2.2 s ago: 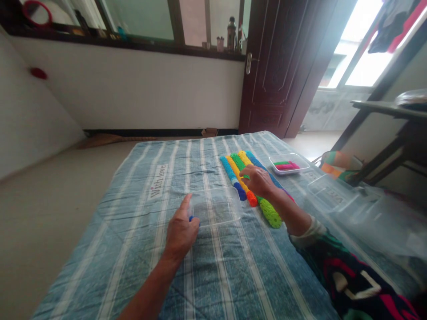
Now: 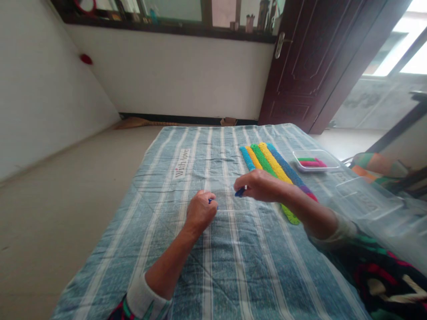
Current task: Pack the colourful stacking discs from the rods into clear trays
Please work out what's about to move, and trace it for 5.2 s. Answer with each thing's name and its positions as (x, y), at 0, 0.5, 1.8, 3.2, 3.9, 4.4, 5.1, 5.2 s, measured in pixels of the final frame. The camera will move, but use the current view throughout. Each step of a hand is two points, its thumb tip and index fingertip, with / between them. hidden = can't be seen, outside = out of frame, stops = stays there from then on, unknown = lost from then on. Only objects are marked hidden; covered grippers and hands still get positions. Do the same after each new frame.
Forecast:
stack of dark blue discs: (240, 191) (221, 205) (217, 206) stops
left hand: (212, 203)/(217, 201) (213, 200)/(219, 207) (211, 204)/(217, 205) (216, 199)/(215, 204) (215, 200)/(213, 207) (215, 200)/(212, 207) (215, 201)/(212, 208) (214, 199)/(211, 210)
right hand: (245, 193)/(239, 195) (229, 201)/(217, 208) (224, 207)/(214, 206) (258, 181)/(255, 178) (257, 182)/(254, 177) (257, 180)/(255, 180) (259, 179)/(255, 177) (256, 177)/(252, 174)

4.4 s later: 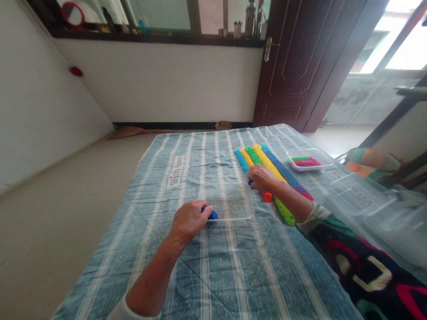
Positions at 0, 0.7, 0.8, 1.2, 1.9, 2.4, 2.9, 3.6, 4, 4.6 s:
stack of dark blue discs: (204, 210) (205, 211) hidden hidden hidden (208, 217) hidden hidden hidden hidden
stack of dark blue discs: (251, 182) (253, 179) (250, 176) (226, 214) (220, 216) stops
left hand: (211, 207)/(209, 214) (211, 208)/(209, 216) (210, 206)/(207, 218) (210, 206)/(207, 218) (209, 206)/(207, 217) (202, 207)/(205, 211) (213, 231)/(221, 214) (217, 224)/(220, 219) stops
right hand: (253, 183)/(251, 183) (255, 182)/(251, 180) (251, 180)/(247, 178) (230, 214)/(218, 217) (227, 212)/(211, 214) (227, 211)/(210, 208) (226, 211)/(208, 206) (227, 208)/(211, 205) (254, 173)/(249, 170) (252, 180)/(247, 174)

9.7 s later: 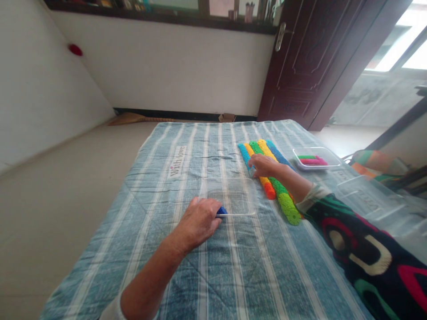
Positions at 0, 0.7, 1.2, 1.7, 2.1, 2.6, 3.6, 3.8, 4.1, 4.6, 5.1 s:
stack of pale blue discs: (252, 172) (252, 172) (251, 172) (251, 172) (252, 168) (234, 205) (226, 209) (226, 210) (226, 210) (227, 210) (229, 211)
left hand: (219, 219)/(221, 217) (219, 219)/(221, 217) (219, 219)/(221, 217) (219, 219)/(221, 216) (219, 219)/(221, 217) (218, 219)/(222, 215) (219, 217)/(221, 213) (219, 217)/(221, 213) (219, 216)/(224, 208) (222, 214)/(230, 206) (221, 214)/(227, 215)
right hand: (255, 176)/(250, 168) (255, 175)/(251, 169) (257, 172)/(251, 172) (258, 172)/(252, 174) (256, 172)/(252, 171) (241, 200)/(234, 208) (236, 208)/(221, 205) (235, 209)/(220, 205) (233, 209)/(218, 203) (230, 206)/(214, 197) (253, 163)/(247, 159)

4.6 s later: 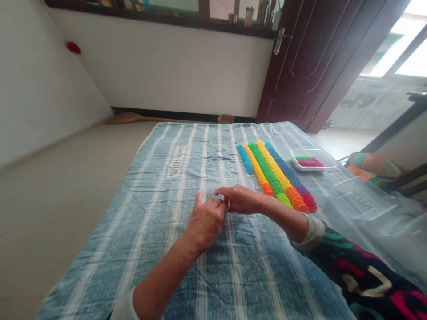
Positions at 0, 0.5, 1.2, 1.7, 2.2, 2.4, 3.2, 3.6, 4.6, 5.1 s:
stack of sky blue discs: (250, 170) (250, 170) (250, 170) (248, 167) (248, 169) (248, 169) (248, 165) (244, 165) (242, 167) (241, 168)
left hand: (221, 213)/(229, 206) (220, 214)/(225, 215) stops
right hand: (228, 206)/(213, 197) (251, 164)/(246, 160) (251, 173)/(248, 166) (252, 173)/(248, 165) (254, 170)/(249, 168) (254, 170)/(249, 169) (254, 168)/(247, 164) (253, 169)/(246, 166) (252, 169)/(245, 167) (249, 168)/(244, 170)

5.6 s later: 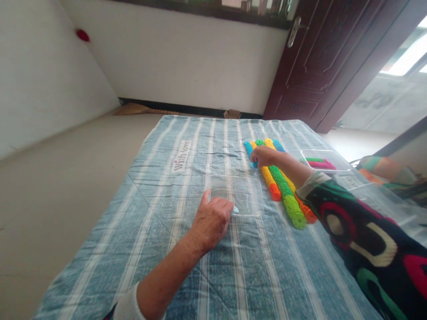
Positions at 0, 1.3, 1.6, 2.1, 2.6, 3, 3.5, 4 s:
stack of sky blue discs: (254, 164) (252, 169) (249, 172) (245, 172) (247, 172) (253, 179) (240, 207) (239, 207)
right hand: (260, 165)/(252, 163) (257, 169)/(252, 171) (254, 174)/(250, 173) (251, 176)/(243, 171) (252, 175)/(247, 171) (254, 183)/(253, 179) (246, 203)/(238, 210) (245, 203)/(222, 194)

